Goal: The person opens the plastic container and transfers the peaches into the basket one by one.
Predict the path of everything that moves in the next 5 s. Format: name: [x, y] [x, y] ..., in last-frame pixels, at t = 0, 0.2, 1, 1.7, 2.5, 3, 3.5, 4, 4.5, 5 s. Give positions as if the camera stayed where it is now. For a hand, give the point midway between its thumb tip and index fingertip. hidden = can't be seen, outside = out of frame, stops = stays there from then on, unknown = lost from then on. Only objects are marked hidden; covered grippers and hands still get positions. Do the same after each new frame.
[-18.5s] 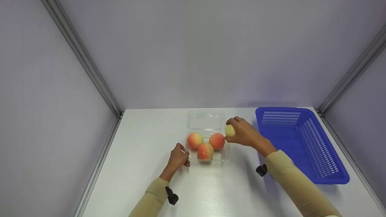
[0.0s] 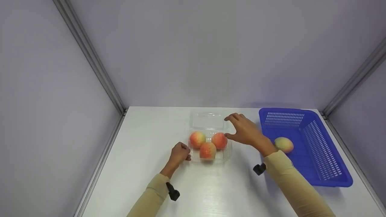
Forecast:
right hand: [225, 127] [223, 128] [220, 131] [218, 135] [216, 138] [215, 139] [215, 140] [216, 141] stops

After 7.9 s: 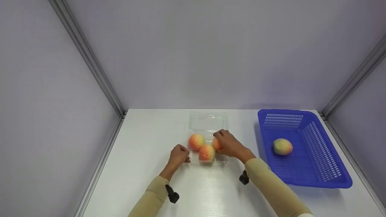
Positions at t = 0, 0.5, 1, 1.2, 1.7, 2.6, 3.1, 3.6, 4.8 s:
red-orange peach: [218, 143] [218, 142] [219, 141] [219, 140] [221, 139] [225, 136] [227, 135] [230, 134] [238, 132]
right hand: [215, 142] [215, 141] [216, 140] [216, 141] [218, 139] [222, 136] [224, 135] [227, 134] [235, 132]

